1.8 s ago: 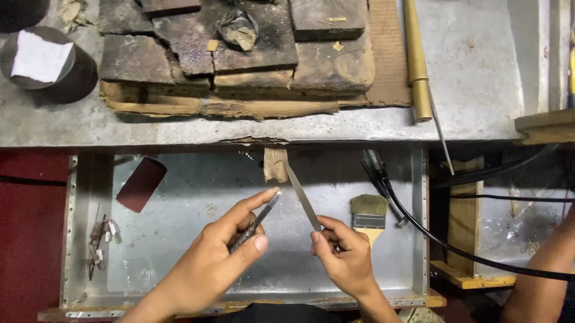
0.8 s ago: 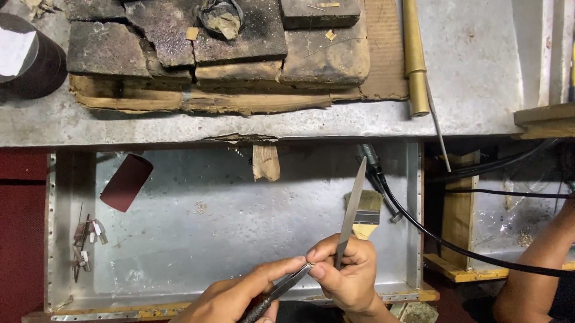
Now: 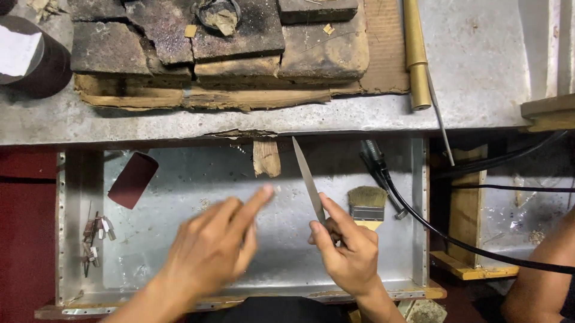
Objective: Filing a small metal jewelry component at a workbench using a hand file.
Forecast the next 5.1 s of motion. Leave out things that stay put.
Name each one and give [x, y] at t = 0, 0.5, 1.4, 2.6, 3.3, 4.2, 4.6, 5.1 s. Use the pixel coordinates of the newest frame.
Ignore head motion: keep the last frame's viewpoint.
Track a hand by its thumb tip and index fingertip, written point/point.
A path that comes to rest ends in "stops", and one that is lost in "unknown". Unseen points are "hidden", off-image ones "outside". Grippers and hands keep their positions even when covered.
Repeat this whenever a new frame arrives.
steel hand file: [309, 181] [294, 202] [283, 188] [286, 182] [285, 179] [294, 193] [294, 193] [281, 180]
dark metal pliers: [257, 232] [242, 188] [244, 185] stops
small metal jewelry piece: [276, 188] [272, 173] hidden hidden hidden hidden hidden hidden
left hand: [249, 226]/[266, 190] [214, 190]/[266, 169] [219, 187]/[269, 170] [221, 181]/[269, 165] [219, 187]/[269, 164] stops
right hand: [314, 226]/[325, 197] [309, 239]/[305, 212] [293, 218]/[293, 193] [301, 219]/[299, 193] [300, 219]/[298, 193] [314, 237]/[310, 207] [313, 237]/[309, 208] [299, 223]/[296, 195]

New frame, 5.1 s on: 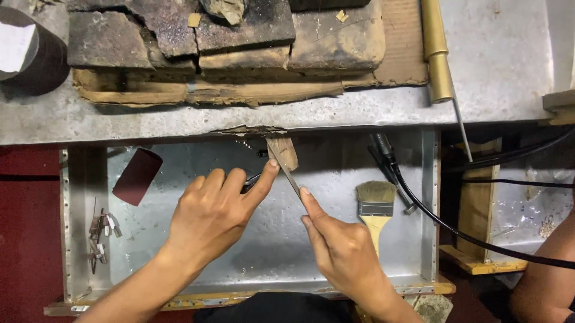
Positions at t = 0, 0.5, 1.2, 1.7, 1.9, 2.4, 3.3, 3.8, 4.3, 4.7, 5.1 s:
steel hand file: [289, 178] [308, 187] [337, 194] [350, 204] [346, 199] [343, 190] [308, 187] [305, 190] [314, 202] [299, 189] [298, 186]
dark metal pliers: [252, 180] [255, 184] [280, 257] [283, 277] [283, 274] [282, 272] [256, 186] [258, 187] [253, 184] stops
small metal jewelry piece: hidden [280, 162] [317, 234] [320, 254] [318, 249] [316, 246] [289, 168] hidden hidden hidden hidden
left hand: [224, 185]/[273, 162] [262, 196]/[272, 161] [268, 282]/[307, 239] [269, 301]/[311, 248] [266, 299]/[309, 246] [273, 294]/[311, 244] [251, 188]/[281, 166] [236, 193]/[281, 166] [220, 193]/[275, 162] [227, 189]/[276, 162] [230, 186]/[277, 161]
right hand: [307, 223]/[305, 194] [318, 230]/[319, 205] [319, 240]/[317, 223] [321, 254]/[320, 247] [321, 249]/[318, 244] [319, 245]/[317, 239] [324, 232]/[320, 205] [324, 234]/[324, 212] [328, 245]/[331, 222] [320, 233]/[319, 212] [315, 225]/[314, 201]

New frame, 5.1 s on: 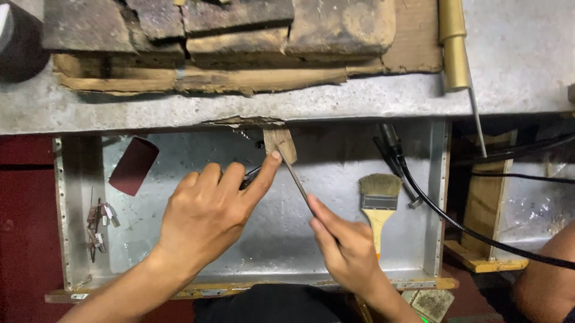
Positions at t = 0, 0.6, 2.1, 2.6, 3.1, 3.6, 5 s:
right hand: [314, 223]/[314, 198] [318, 228]/[314, 201] [309, 213]/[309, 187] [327, 213]/[315, 191] [310, 213]/[309, 185] [324, 219]/[317, 194] [316, 213]/[314, 189]

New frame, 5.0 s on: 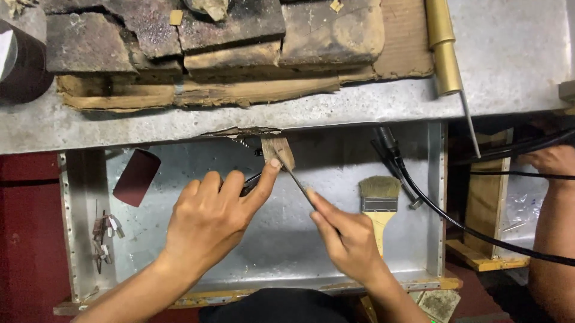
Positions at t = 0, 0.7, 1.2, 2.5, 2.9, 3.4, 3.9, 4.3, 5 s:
left hand: [229, 184]/[275, 160] [256, 202]/[270, 165] [254, 194]/[276, 162] [258, 203]/[269, 164] [254, 196]/[274, 162] stops
right hand: [315, 216]/[313, 192] [312, 230]/[311, 198] [314, 214]/[309, 186] [313, 225]/[309, 199] [311, 227]/[310, 199] [305, 229]/[307, 201] [298, 230]/[304, 203] [299, 228]/[303, 200] [324, 225]/[320, 198]

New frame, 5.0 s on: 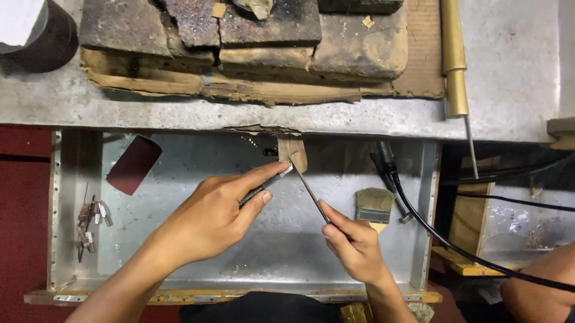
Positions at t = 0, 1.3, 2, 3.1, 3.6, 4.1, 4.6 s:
steel hand file: [310, 192] [299, 175] [324, 174] [340, 208] [336, 208] [314, 192] [304, 187]
dark metal pliers: [262, 187] [258, 185] [264, 219] [285, 270] [284, 267] [270, 220] [257, 177]
small metal jewelry piece: [290, 168] [290, 169] [297, 196] [323, 251] [320, 244] [286, 165] hidden
left hand: [269, 198]/[289, 163] [264, 194]/[288, 164] [275, 230]/[292, 190] [278, 286]/[313, 249] [286, 278]/[314, 245] [266, 188]/[279, 167] [237, 176]/[284, 165]
right hand: [326, 230]/[324, 203] [314, 217]/[314, 190] [312, 224]/[320, 197] [328, 250]/[319, 243] [324, 247]/[316, 236] [327, 234]/[332, 209] [325, 231]/[326, 210]

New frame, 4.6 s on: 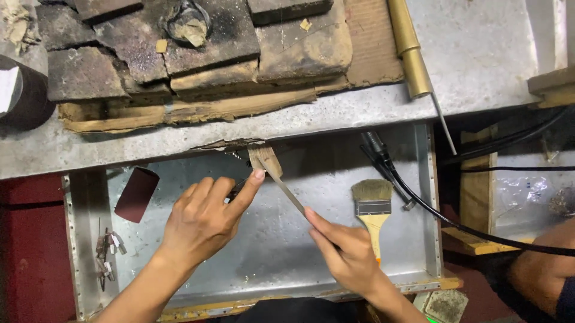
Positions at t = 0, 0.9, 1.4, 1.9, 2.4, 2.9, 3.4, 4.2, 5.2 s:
steel hand file: [287, 192] [279, 187] [291, 200] [282, 187] [292, 196] [285, 191] [279, 191] [281, 187] [277, 186]
left hand: [220, 191]/[259, 174] [224, 192]/[260, 176] [225, 193]/[260, 176] [225, 194]/[260, 177] [230, 197]/[259, 175] [229, 194]/[260, 177] [239, 193]/[259, 179] [225, 190]/[261, 177] [224, 193]/[262, 175]
right hand: [314, 232]/[310, 211] [304, 228]/[301, 207] [318, 245]/[316, 223] [309, 228]/[302, 211] [323, 241]/[316, 220] [309, 232]/[304, 210] [309, 235]/[304, 209] [309, 231]/[299, 202] [306, 235]/[296, 205]

